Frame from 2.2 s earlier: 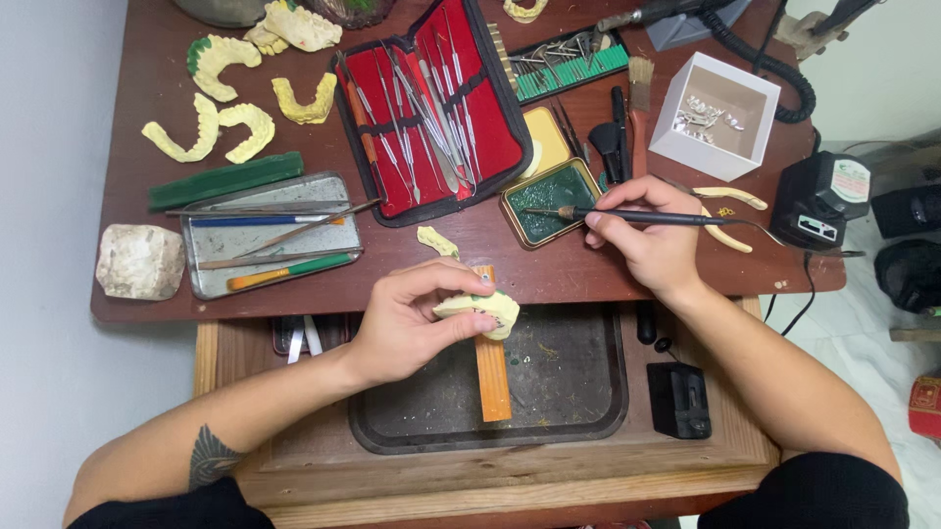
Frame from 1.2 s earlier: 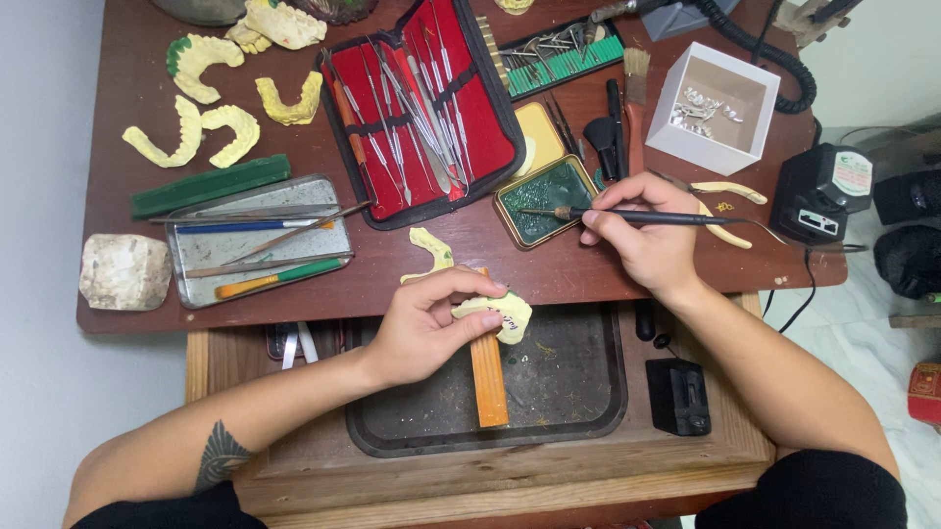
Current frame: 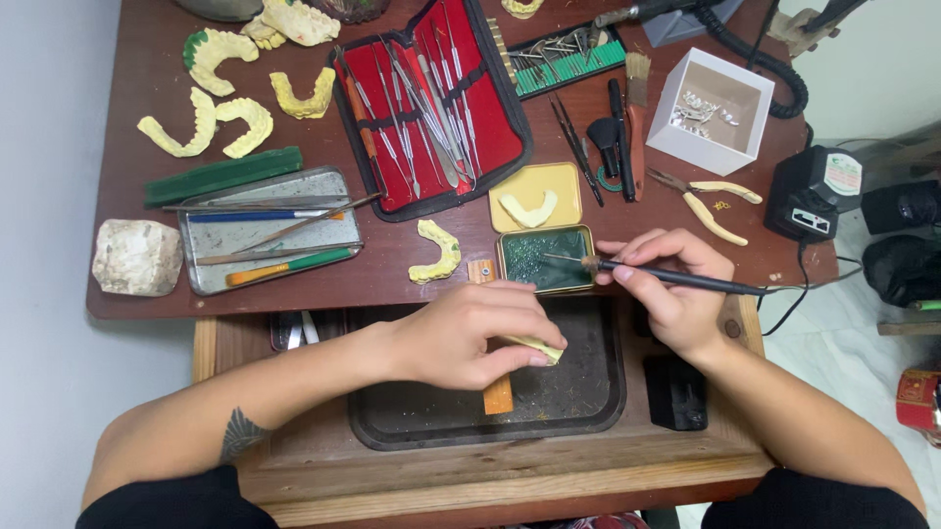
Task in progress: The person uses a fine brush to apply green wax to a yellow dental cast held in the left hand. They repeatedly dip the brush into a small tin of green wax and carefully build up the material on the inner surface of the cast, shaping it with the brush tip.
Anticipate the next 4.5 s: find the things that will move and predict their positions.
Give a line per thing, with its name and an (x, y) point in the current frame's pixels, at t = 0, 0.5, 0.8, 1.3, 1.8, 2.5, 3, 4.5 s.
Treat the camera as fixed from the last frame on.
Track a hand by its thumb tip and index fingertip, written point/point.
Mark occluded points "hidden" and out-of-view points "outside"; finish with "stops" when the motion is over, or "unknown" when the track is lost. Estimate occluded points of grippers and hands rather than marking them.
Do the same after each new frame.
yellow dental cast with handwriting and green wax: (538, 348) (523, 332) stops
black corded wax pen with metal tip: (656, 273) (636, 262) (637, 261) (636, 264) (637, 266) (639, 267) (640, 267) (653, 251)
left hand: (545, 357)/(563, 350) (524, 341)/(529, 327) (526, 334)/(533, 320) stops
right hand: (617, 266)/(632, 266) (589, 260)/(602, 252) (590, 258)/(603, 254) (588, 260)/(602, 259) (590, 260)/(605, 261) (592, 260)/(607, 263) (593, 260)/(608, 261) (622, 254)/(608, 237)

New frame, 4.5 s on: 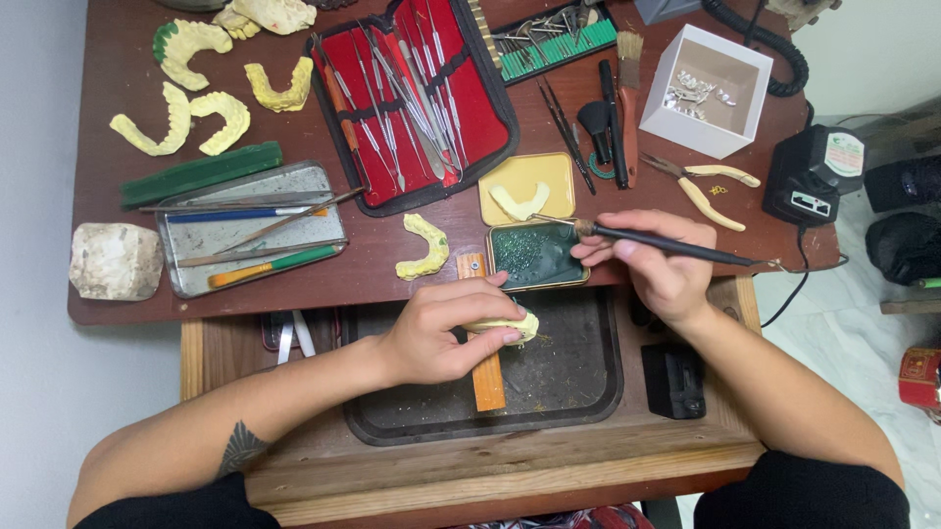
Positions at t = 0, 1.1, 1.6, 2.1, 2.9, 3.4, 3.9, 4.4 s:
black corded wax pen with metal tip: (647, 240) (638, 262) (634, 261) (636, 263) (648, 256) (650, 255) (642, 264) (642, 264)
right hand: (615, 244)/(600, 226) (564, 257)/(575, 247) (558, 258)/(568, 250) (559, 258)/(570, 251) (579, 262)/(590, 243) (581, 258)/(590, 245) (573, 261)/(581, 253) (572, 260)/(578, 255)

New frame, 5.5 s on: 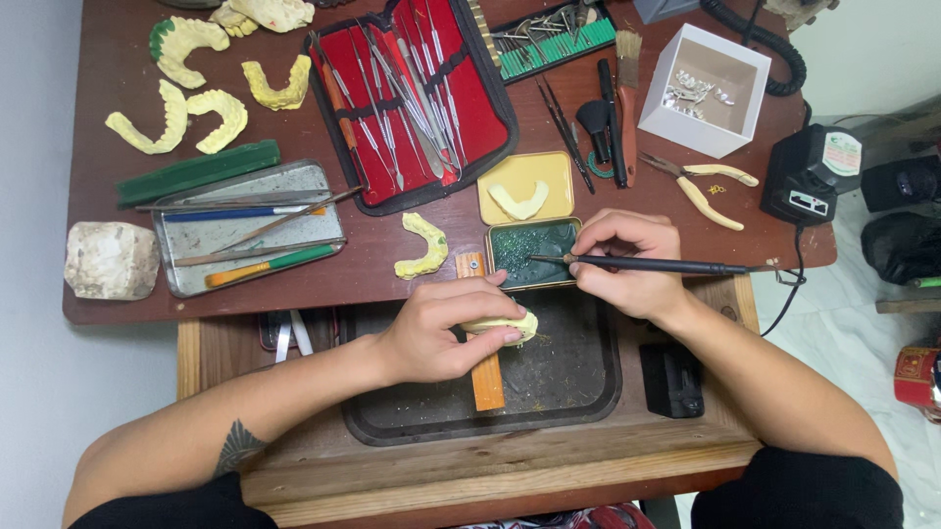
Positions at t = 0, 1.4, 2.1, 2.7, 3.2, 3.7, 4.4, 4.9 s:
yellow dental cast with handwriting and green wax: (512, 323) (512, 325) (512, 325) (513, 326) (513, 325) (516, 336) (497, 383) (493, 389)
black corded wax pen with metal tip: (641, 264) (642, 265) (641, 265) (641, 266) (641, 266) (711, 284) (671, 404) (669, 423)
left hand: (520, 330)/(525, 320) (521, 331)/(526, 322) (521, 331)/(526, 322) (522, 330)/(527, 321) (521, 331)/(526, 322) (516, 345)/(523, 335) (498, 400)/(492, 365) (508, 414)/(489, 373)
right hand: (570, 258)/(577, 254) (571, 258)/(580, 255) (570, 258)/(579, 254) (572, 258)/(580, 256) (571, 257)/(581, 255) (631, 277)/(650, 257) (605, 400)/(621, 383) (606, 424)/(622, 407)

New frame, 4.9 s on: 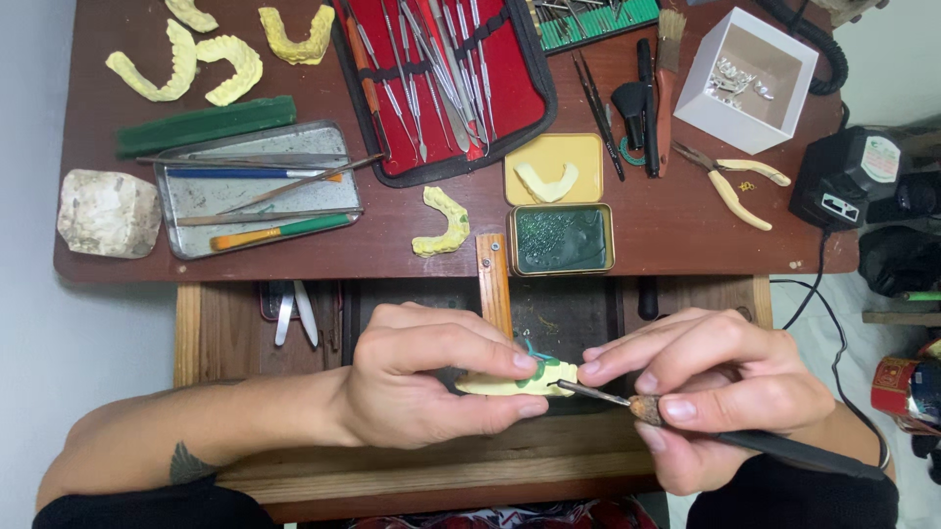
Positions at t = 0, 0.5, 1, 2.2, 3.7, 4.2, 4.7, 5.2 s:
yellow dental cast with handwriting and green wax: (526, 382) (545, 401) (549, 406) (556, 421) (622, 353) (569, 382) (553, 386) (535, 418)
black corded wax pen with metal tip: (723, 432) (728, 437) (733, 441) (731, 453) outside (886, 470) (855, 458) (829, 452)
left hand: (539, 409)/(524, 365) (533, 424)/(526, 382) (537, 427)/(532, 386) (539, 437)/(534, 405) (588, 301)/(604, 296) (580, 367)/(599, 292) (556, 354)/(590, 331) (544, 398)/(590, 382)
right hand: (649, 427)/(672, 411) (648, 434)/(674, 415) (659, 443)/(684, 419) (651, 450)/(683, 433) (893, 435)/outside (819, 453)/(898, 448) (772, 431)/(851, 433) (742, 442)/(799, 440)

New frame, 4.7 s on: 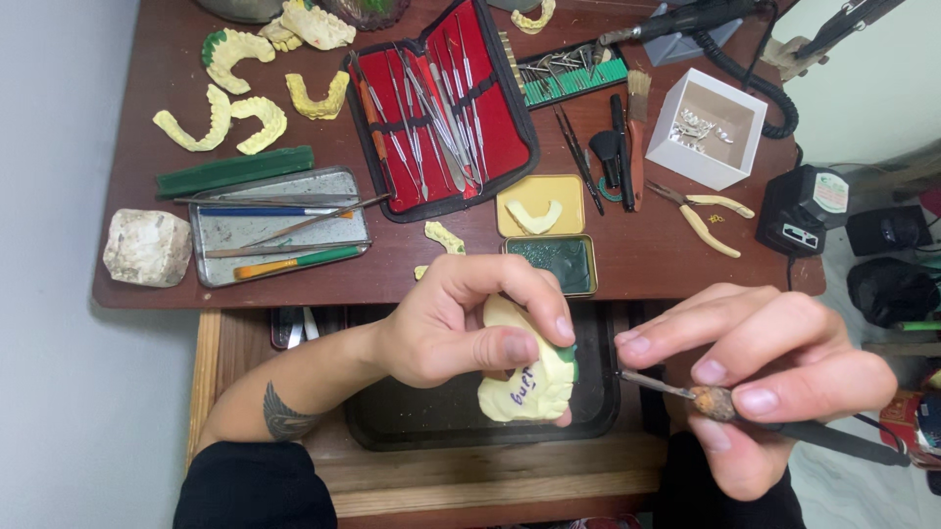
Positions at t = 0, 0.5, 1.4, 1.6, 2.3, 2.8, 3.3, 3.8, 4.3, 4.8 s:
yellow dental cast with handwriting and green wax: (529, 376) (515, 404) (508, 408) (523, 406) (553, 392) (590, 372) (584, 379) (582, 385) (583, 386) (582, 393)
black corded wax pen with metal tip: (767, 423) (745, 417) (737, 419) (737, 416) (780, 440) (766, 476) (748, 475) (737, 479) (745, 479) (730, 484)
left hand: (530, 348)/(560, 332) (521, 384)/(562, 376) (522, 388)/(568, 377) (526, 389)/(565, 368) (545, 411)/(576, 366) (580, 402)/(569, 368) (584, 415)/(565, 380) (586, 424)/(561, 382) (573, 415)/(561, 371) (574, 421)/(562, 386)
right hand: (709, 409)/(760, 401) (683, 417)/(720, 407) (676, 423)/(712, 408) (684, 415)/(714, 403) (717, 430)/(761, 417) (712, 446)/(770, 450) (692, 452)/(742, 452) (685, 452)/(729, 456) (698, 451)/(747, 454) (681, 456)/(724, 460)

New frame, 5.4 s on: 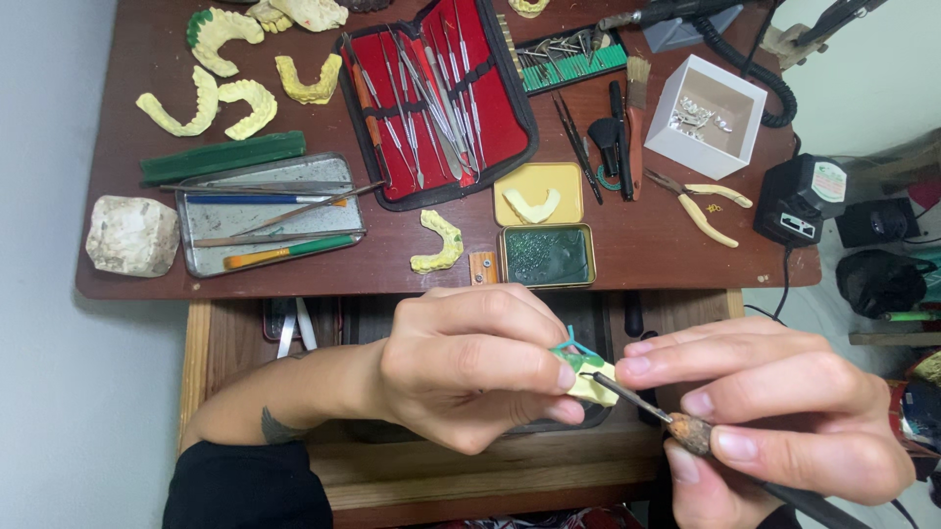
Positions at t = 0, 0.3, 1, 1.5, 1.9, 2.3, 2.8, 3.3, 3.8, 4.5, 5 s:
yellow dental cast with handwriting and green wax: (588, 381) (589, 380) (587, 381) (587, 383) (589, 385) (590, 384) (591, 386) (592, 412) (556, 451) (552, 448) (562, 434)
black corded wax pen with metal tip: (735, 470) (735, 470) (733, 469) (735, 471) (739, 476) (735, 474) (735, 475) (772, 476) (777, 483) (770, 487) (777, 484)
left hand: (579, 410)/(567, 375) (582, 409)/(565, 377) (581, 411)/(565, 380) (581, 414)/(566, 382) (583, 417)/(568, 385) (582, 414)/(570, 383) (582, 417)/(569, 386) (571, 439)/(568, 395) (530, 473)/(554, 425) (529, 474)/(554, 423) (541, 466)/(563, 394)
right hand: (689, 446)/(729, 448) (685, 447)/(729, 445) (687, 446)/(727, 447) (683, 445)/(732, 448) (684, 448)/(735, 450) (679, 446)/(735, 450) (676, 443)/(740, 454) (706, 438)/(779, 452) (704, 478)/(768, 460) (691, 472)/(760, 467) (712, 475)/(770, 461)

